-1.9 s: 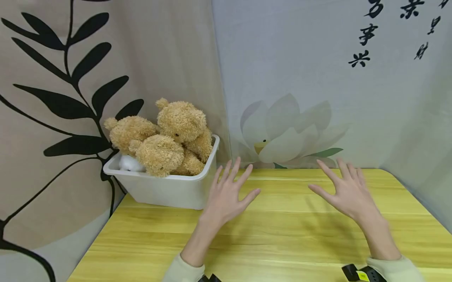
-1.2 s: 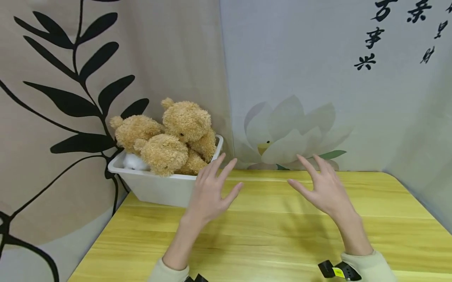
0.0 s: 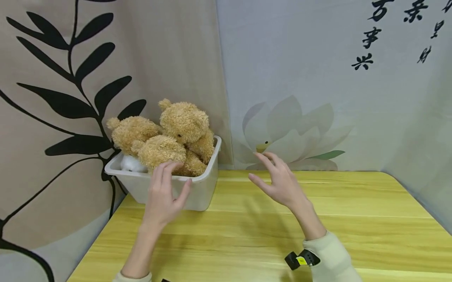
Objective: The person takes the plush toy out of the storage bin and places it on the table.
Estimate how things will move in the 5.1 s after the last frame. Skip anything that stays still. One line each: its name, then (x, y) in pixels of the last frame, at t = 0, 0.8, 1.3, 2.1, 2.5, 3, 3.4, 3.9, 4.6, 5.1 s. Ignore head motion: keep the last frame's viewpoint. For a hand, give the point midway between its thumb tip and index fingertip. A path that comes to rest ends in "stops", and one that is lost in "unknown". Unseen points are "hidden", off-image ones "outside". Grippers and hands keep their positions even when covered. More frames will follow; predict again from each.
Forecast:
white plastic storage bin: (175, 186) (175, 186) (175, 186) (152, 186) (159, 188) (170, 189) stops
small tan teddy bear: (167, 154) (167, 154) (167, 154) (167, 154) (167, 154) (180, 159) (182, 159) (180, 157) (187, 146) (193, 138)
left hand: (181, 171) (139, 170) (132, 172) (135, 173) (144, 176) (155, 177) stops
right hand: (248, 165) (227, 157) (215, 154) (186, 150) (175, 155) (178, 157) (181, 157) (181, 156) (190, 138) (197, 126)

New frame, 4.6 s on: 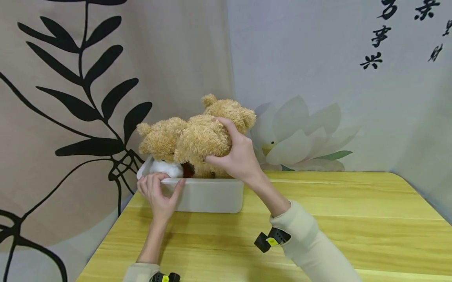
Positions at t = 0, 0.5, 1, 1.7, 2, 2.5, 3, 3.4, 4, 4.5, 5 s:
small tan teddy bear: (204, 146) (213, 138) (228, 115) (272, 98) (298, 93) (314, 99) (310, 121) (298, 144) (287, 161) (281, 167) (282, 169)
right hand: (207, 138) (216, 126) (244, 102) (304, 80) (327, 74) (345, 76) (326, 102) (309, 122) (294, 138) (286, 142) (286, 144)

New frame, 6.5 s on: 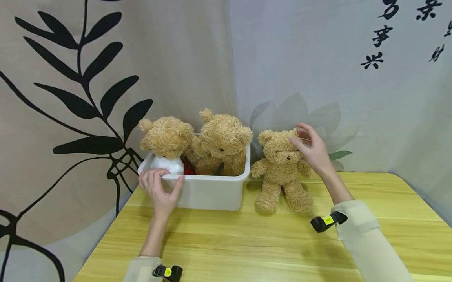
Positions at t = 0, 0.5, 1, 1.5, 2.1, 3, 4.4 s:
large tan teddy bear: (223, 146) (223, 146) (223, 146) (223, 146) (217, 146) (217, 141) (274, 101)
right hand: (290, 131) (279, 124) (257, 122) (230, 124) (215, 131) (223, 131) (292, 92)

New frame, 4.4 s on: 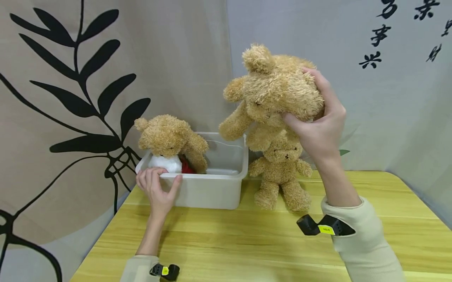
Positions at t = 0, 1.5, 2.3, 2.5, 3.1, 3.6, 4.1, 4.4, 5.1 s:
large tan teddy bear: (272, 100) hidden (367, 164) (361, 165) (351, 172) (352, 173) (351, 176) stops

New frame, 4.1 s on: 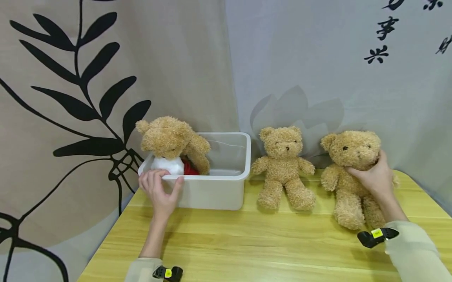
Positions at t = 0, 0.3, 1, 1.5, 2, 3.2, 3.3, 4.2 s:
right hand: (358, 157) (356, 155) (356, 153) (374, 151) (356, 141) (287, 143) (280, 143) (232, 147)

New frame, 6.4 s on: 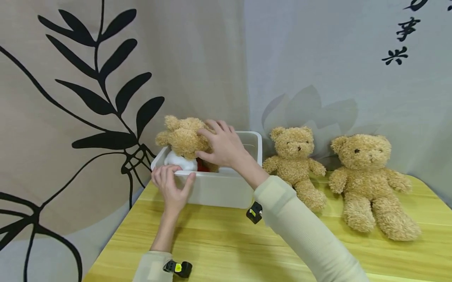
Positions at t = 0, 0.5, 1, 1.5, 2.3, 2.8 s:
tan teddy bear: (186, 138) (195, 145) (197, 147) (203, 136) (236, 116) (274, 106)
right hand: (193, 143) (198, 146) (202, 149) (207, 143) (243, 127) (285, 116)

